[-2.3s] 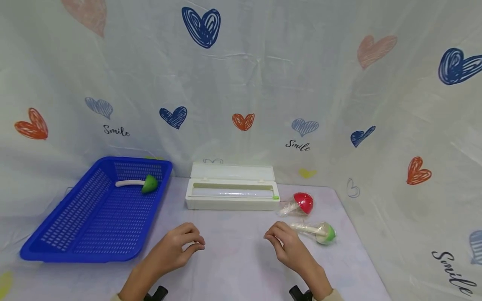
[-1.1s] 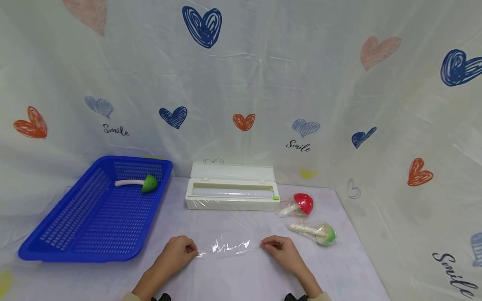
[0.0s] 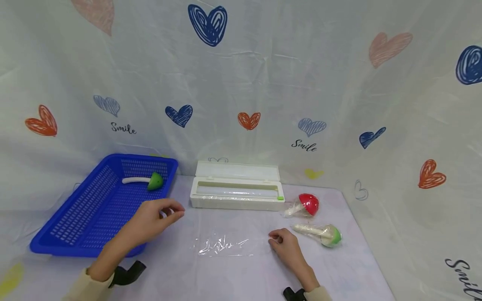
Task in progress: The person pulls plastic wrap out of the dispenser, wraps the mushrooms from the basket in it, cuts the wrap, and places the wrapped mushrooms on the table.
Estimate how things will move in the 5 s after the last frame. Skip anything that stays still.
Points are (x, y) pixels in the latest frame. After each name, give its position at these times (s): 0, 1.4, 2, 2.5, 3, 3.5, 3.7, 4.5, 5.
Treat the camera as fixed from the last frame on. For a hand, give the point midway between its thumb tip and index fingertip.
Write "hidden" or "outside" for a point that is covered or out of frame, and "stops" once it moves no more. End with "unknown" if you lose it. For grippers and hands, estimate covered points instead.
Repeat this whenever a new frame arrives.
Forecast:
green-capped toy mushroom: (149, 181) (150, 180) (143, 185) (144, 167) (200, 194) (243, 223) (249, 227) stops
sheet of clear plastic wrap: (230, 237) (231, 236) (232, 235) (231, 235) (233, 235) (239, 240) (240, 241) (243, 237) (244, 238)
left hand: (179, 216) (137, 178) (128, 188) (134, 173) (188, 198) (233, 229) stops
right hand: (268, 241) (267, 241) (268, 240) (268, 241) (266, 242) (267, 242) (266, 242) (273, 251) (276, 251)

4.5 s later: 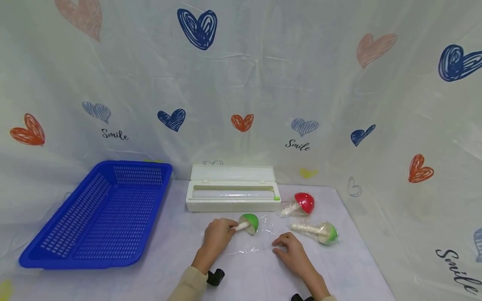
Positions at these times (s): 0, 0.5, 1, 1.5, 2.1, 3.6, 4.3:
sheet of clear plastic wrap: (241, 239) (241, 240) (241, 239) (240, 237) (239, 234) (228, 231) (227, 230)
left hand: (234, 231) (234, 231) (234, 231) (236, 231) (236, 231) (201, 261) (202, 239)
right hand: (271, 251) (274, 251) (271, 253) (269, 240) (262, 229) (245, 218) (243, 220)

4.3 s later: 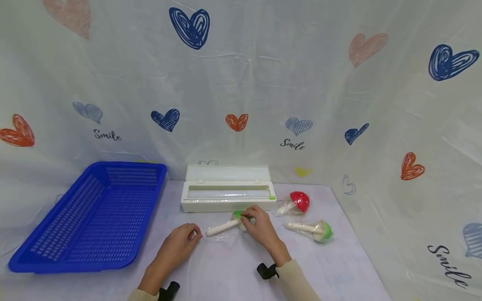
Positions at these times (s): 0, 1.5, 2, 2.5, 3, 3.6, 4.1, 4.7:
green-capped toy mushroom: (232, 224) (232, 213) (232, 209) (233, 208) (233, 206) (237, 204) (238, 206) (241, 209)
sheet of clear plastic wrap: (223, 230) (227, 215) (227, 210) stops
left hand: (197, 239) (207, 218) (209, 218) (208, 221) (208, 218) (209, 215) (210, 219) (211, 224)
right hand: (238, 219) (241, 218) (238, 209) (239, 207) (241, 206) (244, 205) (247, 207) (250, 210)

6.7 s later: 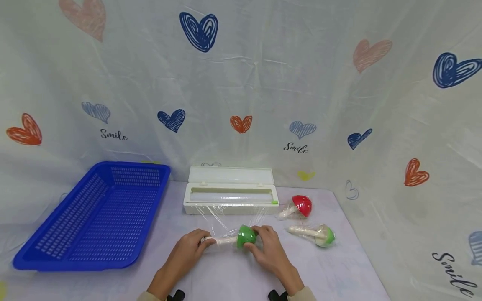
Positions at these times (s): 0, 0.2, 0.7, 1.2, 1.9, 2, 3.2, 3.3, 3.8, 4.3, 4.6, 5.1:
green-capped toy mushroom: (238, 239) (236, 232) (231, 226) stops
small green slide cutter: (275, 201) (275, 201) (275, 201) (275, 201) (275, 201) (275, 201) (272, 200) (272, 200) (270, 200) (256, 200) (248, 200) (234, 201)
left hand: (210, 242) (211, 236) (206, 230) (222, 219) (260, 204) (263, 204) (271, 202) (270, 202) (269, 203) (255, 203) (246, 203) (232, 203)
right hand: (245, 239) (244, 233) (240, 225) (257, 210) (268, 203) stops

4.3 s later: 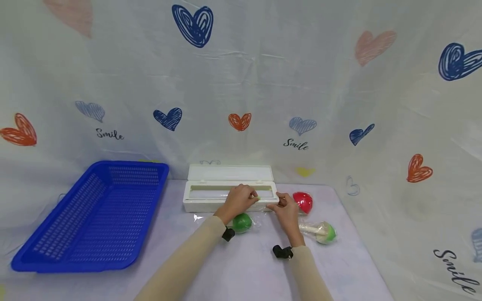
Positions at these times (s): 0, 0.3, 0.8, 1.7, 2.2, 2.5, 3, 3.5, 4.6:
green-capped toy mushroom: (236, 223) (236, 223) (236, 223) (236, 223) (236, 223) (236, 223) (236, 223) (236, 223) (232, 233)
sheet of clear plastic wrap: (231, 222) (231, 222) (231, 222) (231, 222) (231, 222) (231, 222) (231, 222) (231, 222) (227, 234)
small green slide cutter: (257, 198) (248, 198) (235, 199) (211, 198) (207, 198) (199, 198) (191, 198) hidden (187, 198)
left hand: (256, 201) (246, 201) (232, 201) (209, 201) (205, 202) (198, 201) (184, 200) (202, 198) (212, 229)
right hand: (268, 201) (269, 201) (269, 201) (269, 201) (269, 201) (270, 202) (269, 201) (270, 202) (249, 227)

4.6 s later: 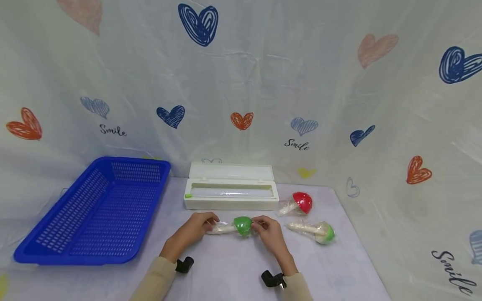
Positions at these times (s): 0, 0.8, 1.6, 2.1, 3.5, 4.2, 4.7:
green-capped toy mushroom: (234, 227) (231, 226) (234, 225) (235, 222) (268, 233) (301, 238) (302, 238)
sheet of clear plastic wrap: (230, 227) (228, 227) (229, 226) (230, 222) (264, 233) (296, 236) (295, 236)
left hand: (212, 227) (209, 236) (207, 229) (206, 226) (242, 232) (273, 236) (266, 232)
right hand: (249, 225) (248, 225) (249, 223) (249, 222) (286, 236) (313, 239) (311, 232)

